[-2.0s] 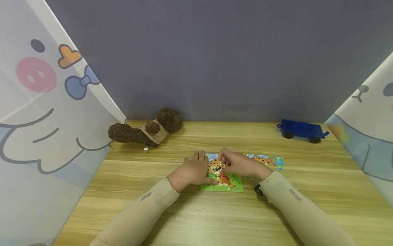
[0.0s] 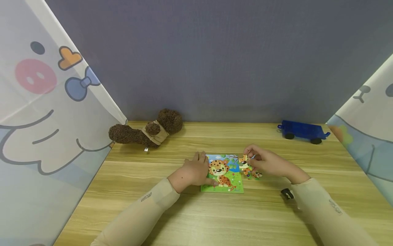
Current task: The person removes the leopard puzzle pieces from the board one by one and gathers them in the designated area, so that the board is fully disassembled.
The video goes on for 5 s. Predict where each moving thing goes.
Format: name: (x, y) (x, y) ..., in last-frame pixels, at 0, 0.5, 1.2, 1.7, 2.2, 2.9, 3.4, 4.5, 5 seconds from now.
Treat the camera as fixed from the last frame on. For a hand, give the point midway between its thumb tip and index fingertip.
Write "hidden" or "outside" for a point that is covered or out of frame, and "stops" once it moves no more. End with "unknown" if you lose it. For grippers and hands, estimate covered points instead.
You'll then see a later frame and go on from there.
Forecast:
leopard face puzzle piece: (244, 164) (260, 166) (269, 176) stops
right hand: (248, 160) (264, 164) (273, 170) (271, 170) (268, 167) (236, 169) (229, 170) (227, 173) (228, 173)

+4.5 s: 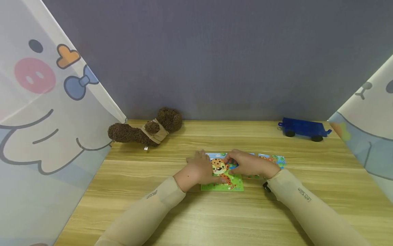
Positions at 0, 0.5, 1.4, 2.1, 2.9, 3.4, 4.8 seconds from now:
blue and green pond puzzle piece: (233, 168) (233, 168) (233, 167) (234, 169) (237, 165) (272, 166) (286, 174)
left hand: (217, 171) (218, 171) (223, 171) stops
right hand: (227, 172) (228, 172) (228, 171) (228, 169) (239, 159) (271, 161) (284, 171)

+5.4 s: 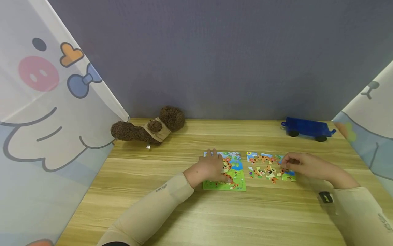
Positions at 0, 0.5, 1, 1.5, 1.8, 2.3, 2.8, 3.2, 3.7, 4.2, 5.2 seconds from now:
left hand: (227, 170) (227, 170) (225, 156) (207, 167) unknown
right hand: (286, 169) (287, 162) (259, 158) (217, 173) (211, 179) (210, 184) (211, 184) (211, 184) (210, 183) stops

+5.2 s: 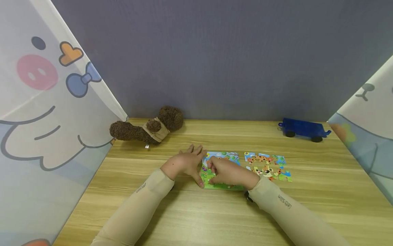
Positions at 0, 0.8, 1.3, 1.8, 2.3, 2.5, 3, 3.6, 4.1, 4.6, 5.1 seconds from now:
green grass corner puzzle piece: (208, 180) (209, 179) (212, 177) (226, 167) (245, 165) (252, 170) (258, 186) (256, 189) stops
right hand: (209, 180) (211, 178) (213, 174) (226, 164) (248, 161) (254, 166) (260, 181) (258, 185) (257, 184) (254, 179) (239, 170)

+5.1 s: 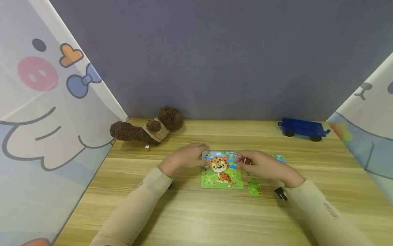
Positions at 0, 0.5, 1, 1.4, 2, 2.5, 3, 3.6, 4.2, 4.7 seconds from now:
leopard paws puzzle piece: (222, 181) (222, 181) (222, 181) (222, 181) (222, 181) (222, 181) (222, 181) (222, 181) (223, 181) (240, 172)
left hand: (211, 158) (217, 170) (218, 172) stops
right hand: (238, 169) (222, 172) (218, 182) (218, 182) (218, 183) (219, 183) (218, 182) (218, 180) (217, 180) (237, 169)

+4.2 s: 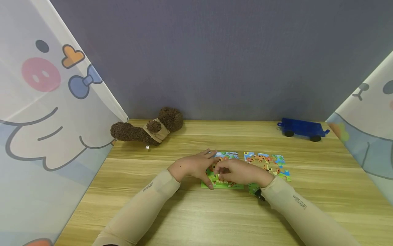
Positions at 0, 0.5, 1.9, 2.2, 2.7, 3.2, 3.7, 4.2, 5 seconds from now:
leopard paws puzzle piece: (223, 180) (239, 171) (272, 189) stops
right hand: (217, 180) (237, 169) (270, 189) (270, 187) (266, 181) (258, 177) (241, 170) (233, 177) (232, 182)

